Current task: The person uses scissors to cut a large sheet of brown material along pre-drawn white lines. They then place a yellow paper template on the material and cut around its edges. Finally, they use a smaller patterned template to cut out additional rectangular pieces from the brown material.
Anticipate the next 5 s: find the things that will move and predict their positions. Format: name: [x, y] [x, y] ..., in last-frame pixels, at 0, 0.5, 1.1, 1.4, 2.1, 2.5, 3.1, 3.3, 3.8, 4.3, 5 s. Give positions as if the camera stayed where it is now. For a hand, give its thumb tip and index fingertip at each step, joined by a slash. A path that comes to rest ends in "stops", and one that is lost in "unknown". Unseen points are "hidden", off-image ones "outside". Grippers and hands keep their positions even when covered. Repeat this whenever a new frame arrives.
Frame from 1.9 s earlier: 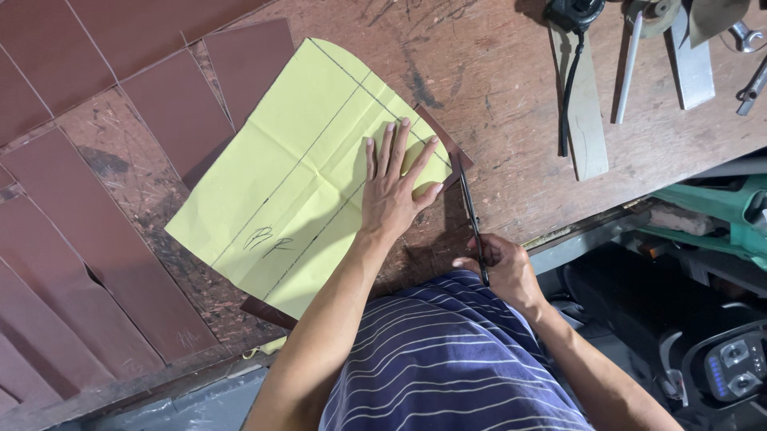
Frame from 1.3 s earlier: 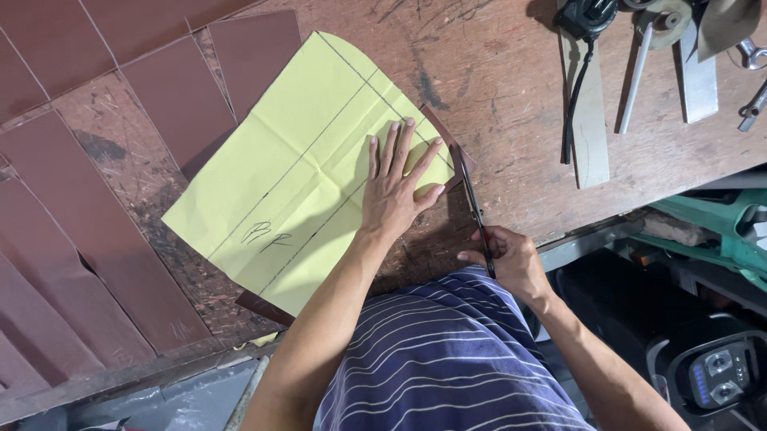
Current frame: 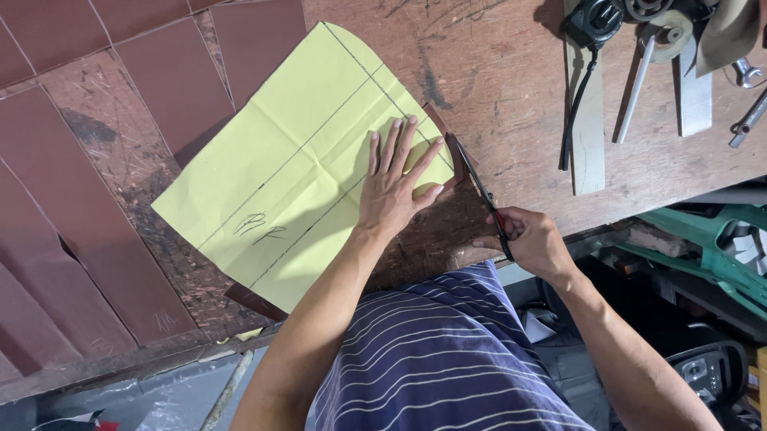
scissors with red and black handles: [489, 204] [492, 197] [553, 151] [559, 169] stops
yellow paper template marked BR: [303, 170] [303, 170] [309, 186] [274, 159] [194, 53] [147, 100] stops
brown strip with patterned backing: [437, 206] [437, 206] [437, 206] [437, 206] [437, 206] [419, 264] [506, 268] [474, 251] [391, 220] [346, 224] [333, 224]
brown strip with patterned backing: [256, 46] [256, 46] [256, 46] [256, 46] [256, 46] [326, 135] [417, 159] stops
brown strip with patterned backing: [174, 84] [174, 84] [174, 84] [174, 84] [174, 84] [174, 84] [174, 84] [174, 84] [244, 191] [233, 180] [233, 180]
left hand: [444, 188]/[441, 139] [441, 186]/[440, 138] [426, 173]/[422, 135] [356, 138]/[363, 105] [328, 67]/[331, 32] [375, 167]/[343, 136] [474, 273]/[477, 229] [406, 267]/[405, 258] [337, 253]/[310, 227] [253, 262]/[230, 251] [224, 255]/[213, 241]
right hand: [478, 244]/[489, 227] [481, 239]/[492, 221] [532, 193]/[561, 159] [557, 179]/[575, 158] [653, 120]/[663, 104] [483, 175]/[506, 133] [619, 211]/[618, 170] [584, 120]/[591, 114] [483, 132]/[495, 113] [439, 165]/[446, 159] [428, 170]/[444, 162]

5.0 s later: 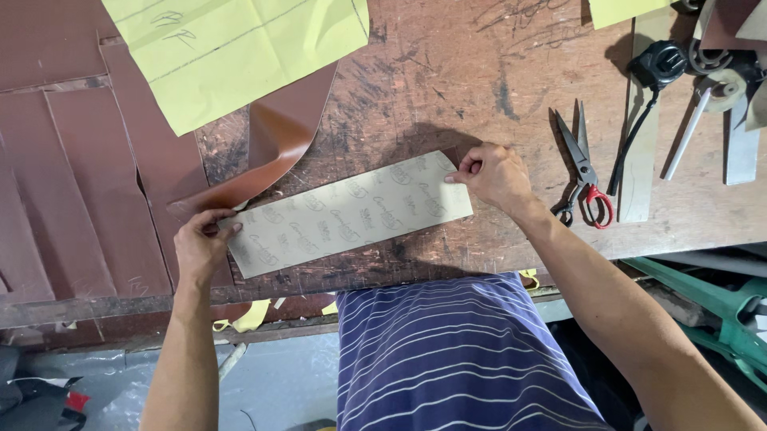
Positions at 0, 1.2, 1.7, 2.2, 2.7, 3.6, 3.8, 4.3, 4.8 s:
scissors with red and black handles: [584, 171] [584, 171] [584, 171] [581, 153] [592, 182] [483, 230] [483, 229] [484, 226] [482, 219]
left hand: [238, 227]/[231, 211] [235, 214]/[225, 199] [445, 195]/[428, 159] [450, 198]/[443, 165] [453, 200]/[444, 165] [459, 204]/[459, 176] [458, 203]/[458, 173] [458, 200]/[457, 169] [456, 197]/[444, 159]
right hand: [448, 182]/[466, 178] [454, 176]/[468, 170] [441, 176]/[461, 170] [555, 181]/[570, 164] [579, 234]/[602, 189] [477, 284]/[484, 264] [476, 277]/[486, 256] [481, 273]/[492, 256] [477, 263]/[488, 245]

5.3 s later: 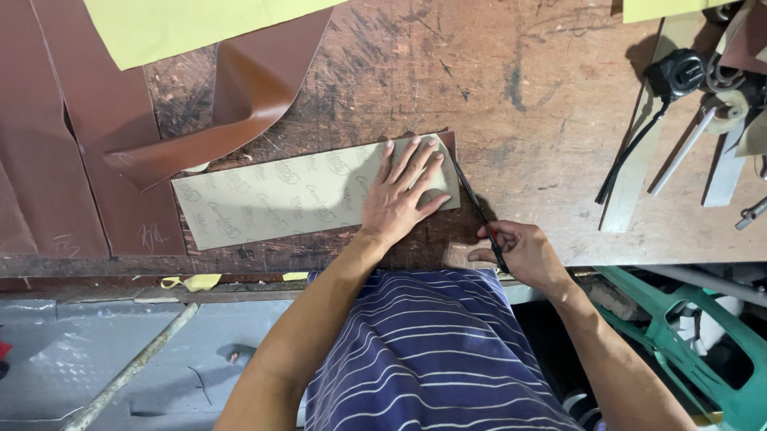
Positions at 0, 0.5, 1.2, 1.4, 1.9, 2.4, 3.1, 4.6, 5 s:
scissors with red and black handles: [482, 213] [484, 199] [483, 193] [481, 188] [606, 153] [613, 171] stops
brown strip with patterned backing: [316, 193] [316, 193] [316, 193] [316, 193] [316, 193] [316, 193] [483, 255] [539, 64] [540, 70]
brown strip with patterned backing: [243, 114] [243, 114] [243, 114] [243, 114] [243, 114] [314, 143] [414, 180] [458, 73] [387, 108]
brown strip with patterned backing: [114, 126] [114, 126] [114, 126] [114, 126] [114, 126] [114, 126] [114, 126] [272, 195] [291, 212]
left hand: [448, 199]/[441, 154] [447, 198]/[433, 147] [446, 199]/[431, 149] [444, 197]/[428, 147] [529, 304]/[527, 279] [394, 143]/[364, 104] [395, 239]/[366, 202] [296, 237]/[287, 205] [361, 199]/[343, 168]
right hand: [470, 258]/[482, 240] [476, 245]/[486, 229] [480, 236]/[489, 221] [480, 233]/[487, 216] [585, 203]/[625, 195] [462, 231]/[492, 203] [587, 272]/[602, 262] [645, 39]/[672, 24] [550, 223]/[563, 201]

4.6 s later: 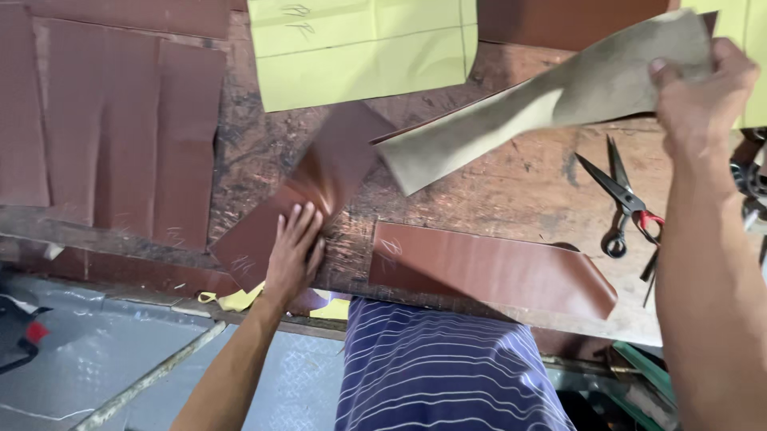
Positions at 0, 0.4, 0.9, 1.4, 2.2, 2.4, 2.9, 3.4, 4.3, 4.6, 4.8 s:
brown strip with patterned backing: [491, 271] [491, 271] [630, 288] [556, 266] [431, 230] [427, 228] [419, 229] [430, 228] [433, 228] [446, 225] [446, 225]
brown strip with patterned backing: [479, 104] [416, 133] stops
brown strip with patterned backing: [306, 198] [320, 210] [339, 220] [405, 242] [484, 241] stops
left hand: [322, 243]/[318, 213] [384, 212]/[371, 181] [418, 210]/[399, 174] [484, 293]/[491, 259] [327, 224]/[318, 202] [315, 236]/[309, 226] [289, 214]/[282, 194] [290, 206]/[280, 192] [290, 203]/[277, 196] [314, 214]/[297, 190] [419, 224]/[417, 201]
right hand: [654, 76]/[678, 63] [569, 249]/[583, 230] [690, 303]/[690, 289] unknown

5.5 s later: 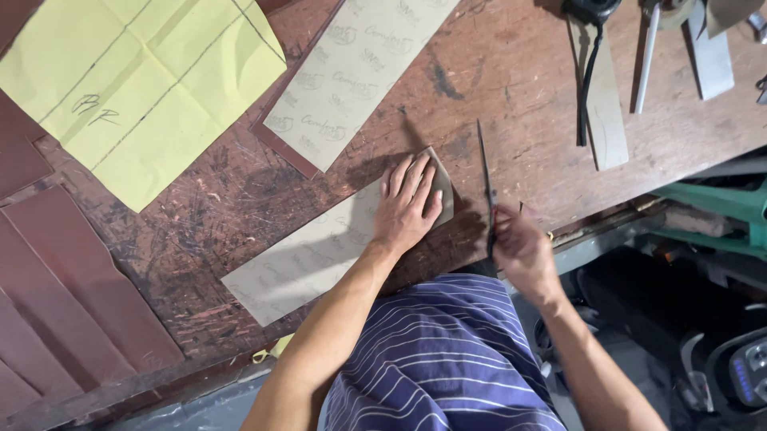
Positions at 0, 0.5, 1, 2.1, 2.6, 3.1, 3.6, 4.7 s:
scissors with red and black handles: [490, 198] [474, 292] [444, 277] [448, 262] [450, 264] [454, 253] [457, 249] [457, 242]
brown strip with patterned backing: [339, 242] [325, 259] stops
left hand: [437, 193]/[431, 164] [437, 201]/[427, 166] [436, 204]/[422, 166] [432, 200]/[420, 165] [433, 199]/[421, 164] [432, 195]/[420, 161] stops
right hand: [490, 243]/[494, 209] [460, 331]/[468, 314] [426, 321]/[433, 298] [430, 301]/[443, 286] [432, 303]/[441, 287] [440, 293]/[451, 277] [444, 289]/[455, 272] [447, 282]/[454, 264]

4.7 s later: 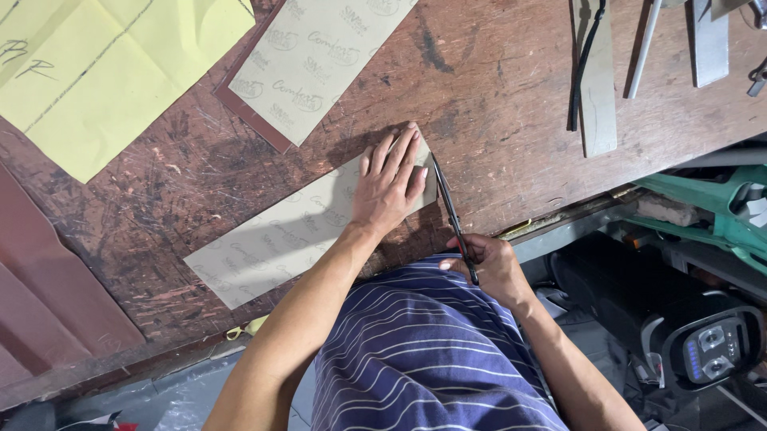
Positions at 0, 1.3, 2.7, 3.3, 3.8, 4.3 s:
scissors with red and black handles: [455, 224] [548, 158] [532, 160] stops
brown strip with patterned backing: [318, 62] [385, 14] [268, 151] stops
brown strip with patterned backing: [253, 121] [263, 121] [356, 51] [356, 48] [356, 45] [350, 49]
left hand: [424, 172]/[415, 135] [311, 119]/[254, 126] [177, 229]/[143, 218] [167, 229]/[143, 217] [173, 225]/[142, 215] [259, 164]/[232, 144]
right hand: [443, 266]/[449, 248] [543, 204]/[571, 160] [393, 97]/[406, 90] [391, 98]/[405, 89] [393, 102]/[408, 89] [413, 99]/[420, 89]

